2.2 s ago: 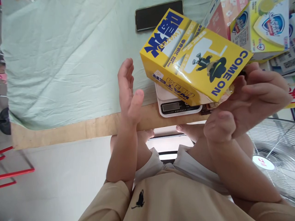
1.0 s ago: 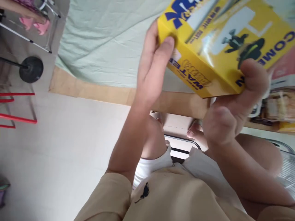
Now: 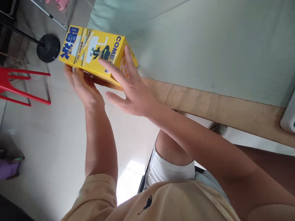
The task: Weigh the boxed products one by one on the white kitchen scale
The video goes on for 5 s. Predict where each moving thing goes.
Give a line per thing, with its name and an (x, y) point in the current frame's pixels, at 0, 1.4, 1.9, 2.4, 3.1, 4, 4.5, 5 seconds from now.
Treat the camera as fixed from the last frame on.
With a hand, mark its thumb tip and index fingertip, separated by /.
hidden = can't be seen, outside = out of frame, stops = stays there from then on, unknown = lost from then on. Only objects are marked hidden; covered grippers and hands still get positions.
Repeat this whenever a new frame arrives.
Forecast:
white Su-per Meal box: hidden hidden hidden outside outside outside outside (177, 65)

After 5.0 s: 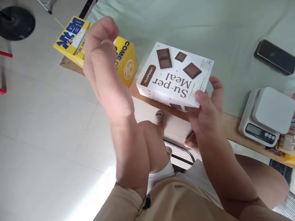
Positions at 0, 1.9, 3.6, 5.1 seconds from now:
white Su-per Meal box: (175, 77) (150, 73) stops
right hand: (194, 93)/(209, 80) outside outside (279, 118)/outside

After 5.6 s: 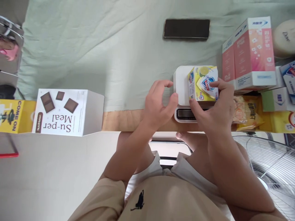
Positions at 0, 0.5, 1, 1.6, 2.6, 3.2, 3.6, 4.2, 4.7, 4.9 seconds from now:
yellow Safeguard soap box: (203, 83) (184, 80) (107, 75) (107, 85) (97, 85) (91, 84) stops
blue and white Safeguard soap box: (289, 80) (289, 80) (289, 80) (289, 80) (289, 80) (289, 80) (289, 80) (289, 80) outside outside
left hand: (175, 93)/(174, 89) (138, 82)/(137, 81) (101, 92)/(101, 99) (107, 95)/(104, 98) (102, 91)/(100, 94) (140, 77)/(140, 85) (248, 83)/(266, 93) outside outside outside
right hand: (191, 100)/(207, 86) (189, 96)/(196, 90) (105, 86)/(102, 74) (94, 89)/(91, 75) (92, 86)/(84, 80) (192, 97)/(192, 85) (278, 109)/outside outside outside unknown

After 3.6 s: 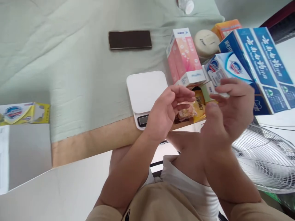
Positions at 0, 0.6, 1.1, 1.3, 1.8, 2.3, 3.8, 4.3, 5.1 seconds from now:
blue and white Safeguard soap box: (228, 71) (228, 71) (228, 64) (227, 63) (221, 62) (163, 83) (150, 88) (81, 98) outside
left hand: (174, 89)/(189, 95) (210, 81)/(226, 77) (230, 83)/(246, 76) (231, 78)/(247, 72) (232, 74)/(240, 75) (157, 94)/(169, 91) (133, 109)/(142, 100) (34, 112)/(38, 103) (47, 123)/(58, 100)
right hand: (205, 105)/(210, 89) (220, 100)/(229, 78) (220, 96)/(232, 77) unknown

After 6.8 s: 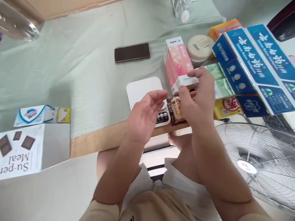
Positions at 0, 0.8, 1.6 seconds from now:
pink toothpaste box: (180, 63) (180, 59) (86, 119)
left hand: (149, 95)/(163, 92) (182, 73)/(180, 66) (88, 133)/(89, 123)
right hand: (180, 90)/(185, 76) (178, 86)/(185, 73) (85, 150)/(82, 130)

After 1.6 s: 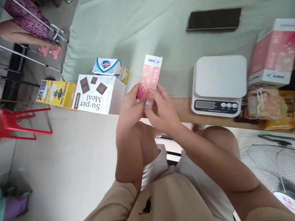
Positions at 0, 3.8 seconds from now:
pink toothpaste box: (150, 80) (127, 90)
pink toothpaste box: (273, 54) (163, 78)
left hand: (151, 93)/(150, 85) (161, 98)/(158, 94)
right hand: (146, 108)/(144, 90) (156, 121)/(150, 108)

